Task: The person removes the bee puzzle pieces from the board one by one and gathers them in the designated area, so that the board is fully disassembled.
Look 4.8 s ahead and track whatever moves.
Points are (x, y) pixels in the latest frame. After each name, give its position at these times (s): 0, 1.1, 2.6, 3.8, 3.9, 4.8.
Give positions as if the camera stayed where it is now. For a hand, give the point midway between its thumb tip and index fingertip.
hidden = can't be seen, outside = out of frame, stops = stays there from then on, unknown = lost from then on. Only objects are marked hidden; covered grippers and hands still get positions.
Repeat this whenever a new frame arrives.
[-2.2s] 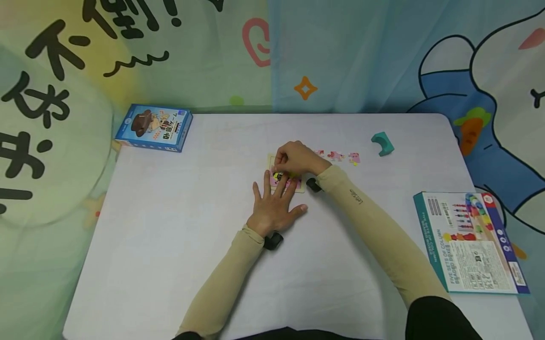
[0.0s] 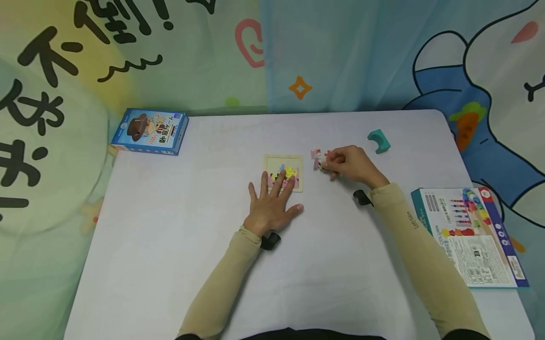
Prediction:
right hand: (330, 166) (329, 169) (321, 165) (289, 168) stops

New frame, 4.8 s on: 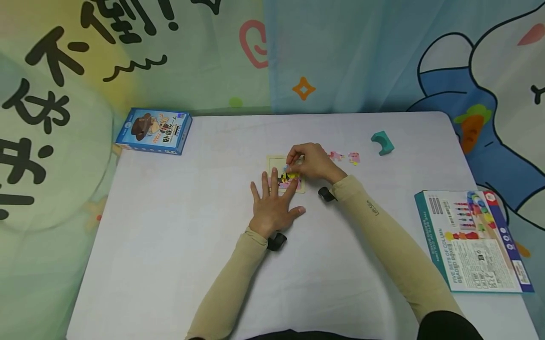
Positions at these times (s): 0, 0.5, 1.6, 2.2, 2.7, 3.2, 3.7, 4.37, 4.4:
puzzle piece with bee stripes and blue wing: (286, 175) (286, 174) (285, 173) (287, 172) (288, 172) (288, 172) (288, 171) (293, 154) (294, 154)
right hand: (294, 168) (293, 167) (291, 165) (292, 164) (293, 171) (292, 173) (290, 172) (296, 156) (297, 156)

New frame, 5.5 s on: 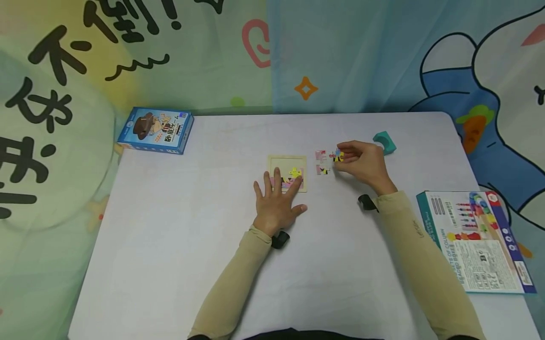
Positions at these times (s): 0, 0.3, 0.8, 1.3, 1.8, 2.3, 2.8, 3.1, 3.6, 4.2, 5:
puzzle piece with bee stripes and blue wing: (338, 156) (347, 163) (346, 168) (344, 169) stops
right hand: (341, 156) (350, 163) (349, 169) (350, 170) (348, 171) (349, 172) (340, 170) (324, 167) (306, 171) stops

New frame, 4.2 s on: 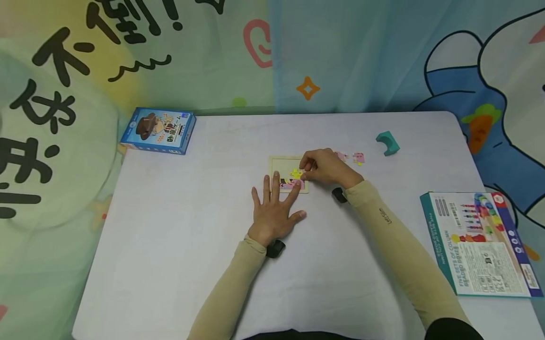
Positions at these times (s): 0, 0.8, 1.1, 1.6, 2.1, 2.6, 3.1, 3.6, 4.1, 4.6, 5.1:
puzzle piece with yellow bee head: (297, 174) (297, 174) (299, 168) (316, 162) (341, 158) (359, 164) (366, 172) (361, 174) stops
right hand: (308, 174) (307, 173) (308, 167) (326, 160) (349, 159) (367, 164) (373, 171) (370, 174) (369, 174) (368, 173) (340, 166)

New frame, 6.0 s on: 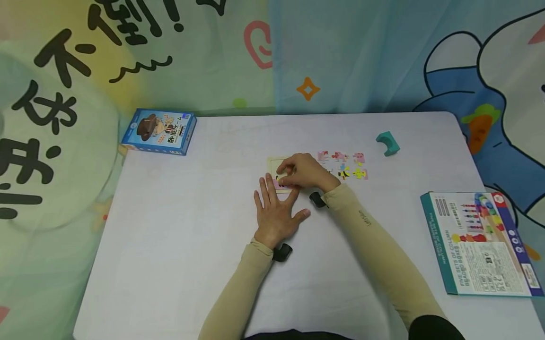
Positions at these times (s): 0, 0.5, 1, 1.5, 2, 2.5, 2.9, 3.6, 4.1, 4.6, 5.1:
pink corner puzzle piece with yellow and black patch: (278, 183) (277, 183) (277, 182) (278, 182) (277, 181) (278, 180) (278, 180) (302, 166) (321, 167) (327, 178) (328, 185)
right hand: (285, 178) (284, 181) (285, 181) (285, 180) (287, 179) (287, 178) (289, 179) (309, 164) (329, 168) (335, 178) (336, 185)

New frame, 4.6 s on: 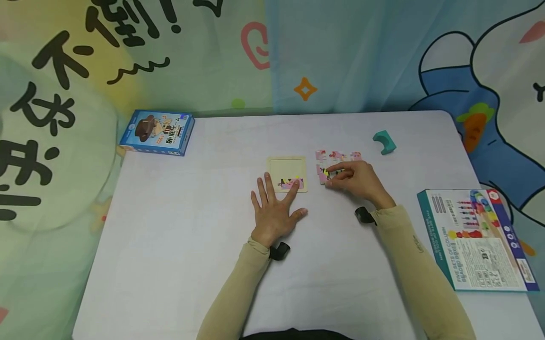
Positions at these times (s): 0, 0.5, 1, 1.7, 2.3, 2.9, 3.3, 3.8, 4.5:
right hand: (332, 177) (333, 184) (333, 186) (328, 182) (295, 176) (288, 183) (288, 183) (287, 183) (286, 177)

